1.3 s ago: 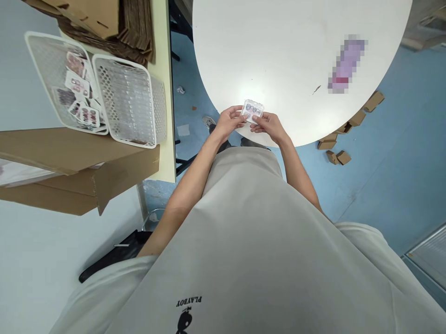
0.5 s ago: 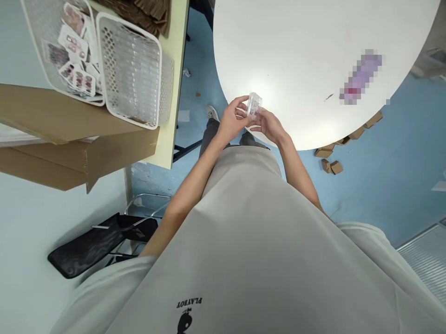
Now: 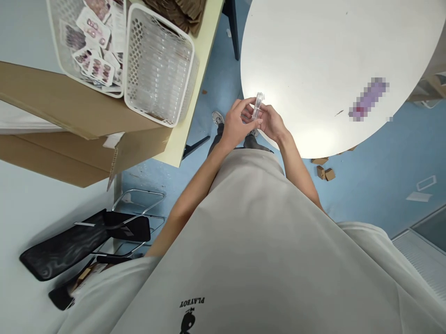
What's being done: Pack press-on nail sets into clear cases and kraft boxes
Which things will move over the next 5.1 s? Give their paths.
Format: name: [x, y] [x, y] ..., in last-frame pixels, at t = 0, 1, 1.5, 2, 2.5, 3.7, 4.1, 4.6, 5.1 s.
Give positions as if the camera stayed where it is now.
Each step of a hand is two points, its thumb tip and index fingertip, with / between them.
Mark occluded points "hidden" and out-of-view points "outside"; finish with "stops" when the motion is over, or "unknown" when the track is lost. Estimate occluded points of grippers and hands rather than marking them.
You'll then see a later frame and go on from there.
clear plastic case of press-on nails: [258, 107] [264, 82] [264, 85] [265, 89] stops
left hand: [264, 120]/[257, 100] [250, 88]/[254, 78] unknown
right hand: [259, 97]/[248, 105] [264, 79]/[273, 85] unknown

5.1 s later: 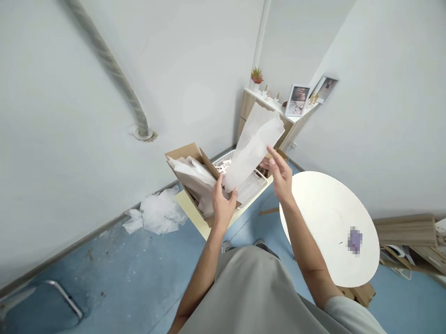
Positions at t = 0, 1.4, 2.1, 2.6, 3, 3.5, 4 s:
clear plastic case of press-on nails: [294, 211] [294, 211] [294, 211] [296, 210] [312, 227] [307, 230] [307, 230]
white foam wrapping sheet: [252, 147] [323, 217] [313, 226] [312, 226] [313, 225] [314, 224] [318, 225]
left hand: [237, 186]/[225, 174] [322, 206]/[318, 208] [306, 217]/[305, 217] [289, 213]/[295, 207] [303, 228]/[310, 222] [300, 232]/[307, 228] [301, 233]/[307, 228]
right hand: [271, 160]/[266, 145] [335, 215]/[327, 222] [321, 224]/[319, 228] [321, 229]/[323, 234] [324, 242]/[324, 245] [321, 244]/[320, 247] [321, 242]/[320, 245]

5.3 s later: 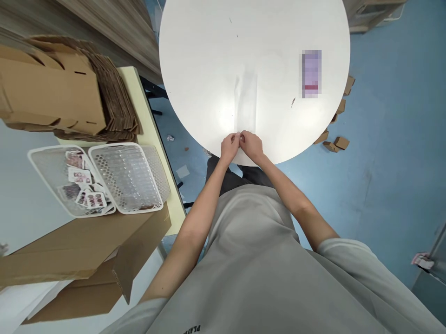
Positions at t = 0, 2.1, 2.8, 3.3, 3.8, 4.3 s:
left hand: [238, 133]/[239, 134] [234, 147]/[236, 147] [236, 143]/[245, 140] [239, 138]/[240, 134] [233, 132]/[234, 128] [241, 140]/[247, 123]
right hand: [238, 137]/[238, 140] [255, 153]/[242, 140] [254, 154]/[243, 139] [247, 132]/[250, 134] [246, 130]/[240, 124] [246, 139]/[241, 125]

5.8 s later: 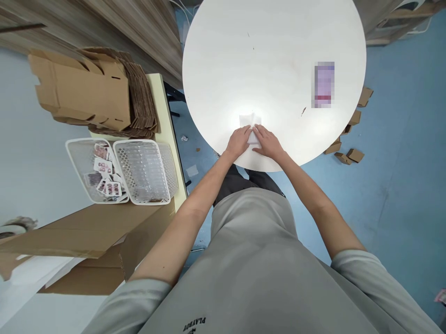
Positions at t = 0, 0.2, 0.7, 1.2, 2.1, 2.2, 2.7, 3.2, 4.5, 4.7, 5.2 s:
white foam wrapping sheet: [251, 130] [249, 138] [248, 133] [250, 128] [202, 95] stops
folding kraft cardboard box: [82, 90] [82, 90] [82, 90] [82, 90] [82, 90] [82, 90] [82, 90] [81, 97] [256, 121] [256, 123] [255, 118]
left hand: [248, 146]/[255, 131] [248, 152]/[252, 138] [245, 133]/[242, 133] [250, 133]/[248, 132] [198, 102]/[197, 95] [198, 103]/[198, 96] [133, 92]/[125, 83] [125, 100]/[132, 102] [250, 153]/[263, 148] [248, 153]/[259, 146] [242, 147]/[238, 130]
right hand: [253, 144]/[251, 128] [254, 149]/[251, 138] [252, 134]/[253, 131] [255, 125]/[256, 123] [210, 96]/[210, 99] [210, 95]/[208, 99] [187, 116]/[190, 116] [171, 120]/[171, 119] [289, 143]/[286, 143] [277, 135]/[277, 131] [260, 113]/[268, 99]

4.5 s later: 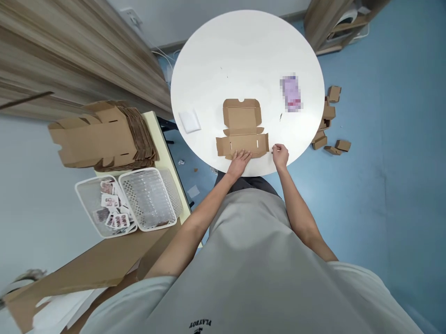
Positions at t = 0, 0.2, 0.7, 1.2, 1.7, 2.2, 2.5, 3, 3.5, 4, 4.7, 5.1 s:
left hand: [243, 162]/[253, 155] [241, 162]/[250, 153] [234, 158]/[228, 144] [231, 153]/[228, 138] [228, 154]/[230, 143] [234, 145]/[230, 144] [229, 150]/[230, 149] [229, 149]/[230, 146] [233, 148]/[233, 146] [231, 148]/[231, 147] [203, 125]/[194, 124] [196, 124]/[182, 115]
right hand: [275, 145]/[273, 146] [262, 140]/[262, 137] [244, 125]/[249, 112] [249, 160]/[250, 133] [248, 156]/[250, 132] [249, 157]/[250, 132] [247, 157]/[249, 132] [268, 144]/[271, 138] [255, 148]/[258, 146] [259, 148]/[260, 151] [257, 145]/[262, 153] [262, 152]/[262, 161]

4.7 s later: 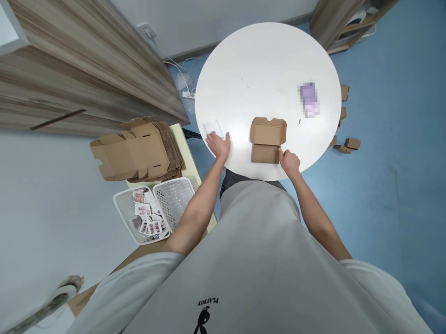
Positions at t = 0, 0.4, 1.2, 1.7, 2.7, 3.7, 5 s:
white foam wrapping sheet: [213, 129] [215, 127] [258, 156] [269, 155] [266, 153] [267, 152] hidden
folding kraft cardboard box: [267, 142] [267, 142] [267, 142] [267, 142] [267, 142] [269, 141] [271, 156]
left hand: [229, 134]/[219, 133] [220, 133]/[207, 124] [254, 159]/[257, 158] [264, 154]/[261, 154] [265, 152]/[264, 152] [259, 139]/[257, 134] [258, 166]/[258, 155]
right hand: [280, 150]/[283, 157] [286, 157]/[284, 165] [256, 164]/[264, 141] [274, 158]/[272, 160] [267, 153]/[267, 155] [280, 140]/[283, 134] [286, 163]/[282, 152]

